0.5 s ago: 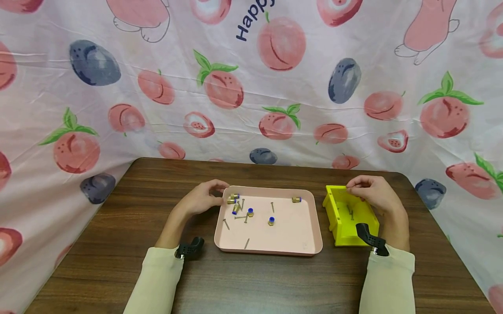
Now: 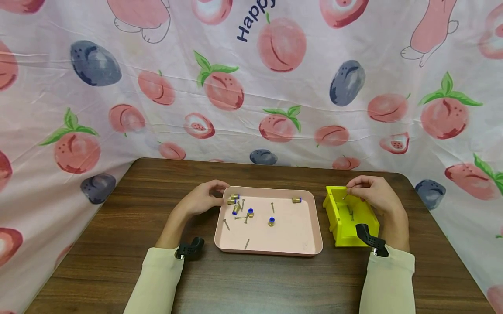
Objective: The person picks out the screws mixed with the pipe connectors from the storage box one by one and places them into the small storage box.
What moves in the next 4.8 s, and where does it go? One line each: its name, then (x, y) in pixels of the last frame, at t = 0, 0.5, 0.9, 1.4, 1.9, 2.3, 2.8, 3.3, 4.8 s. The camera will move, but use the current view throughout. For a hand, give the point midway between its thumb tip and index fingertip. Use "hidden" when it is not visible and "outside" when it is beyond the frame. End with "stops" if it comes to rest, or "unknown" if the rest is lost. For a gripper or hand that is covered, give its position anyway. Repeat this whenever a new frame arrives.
right hand: (338, 188) (337, 188) (335, 184) (322, 176) (304, 174) (294, 171) (284, 175) (277, 178) (262, 190)

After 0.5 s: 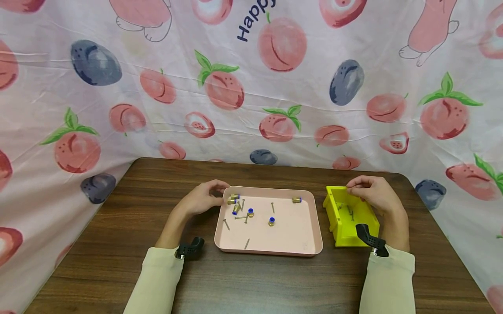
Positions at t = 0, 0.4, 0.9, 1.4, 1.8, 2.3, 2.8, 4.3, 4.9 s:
right hand: (337, 188) (335, 184) (322, 176) (304, 174) (295, 171) (284, 175) (277, 178) (262, 190) (264, 197)

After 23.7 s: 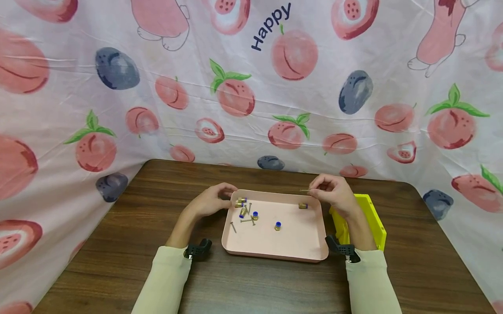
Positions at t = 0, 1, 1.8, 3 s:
silver screw: (304, 190) (337, 189) (353, 193) (358, 201)
right hand: (301, 191) (332, 190) (349, 192) (352, 195)

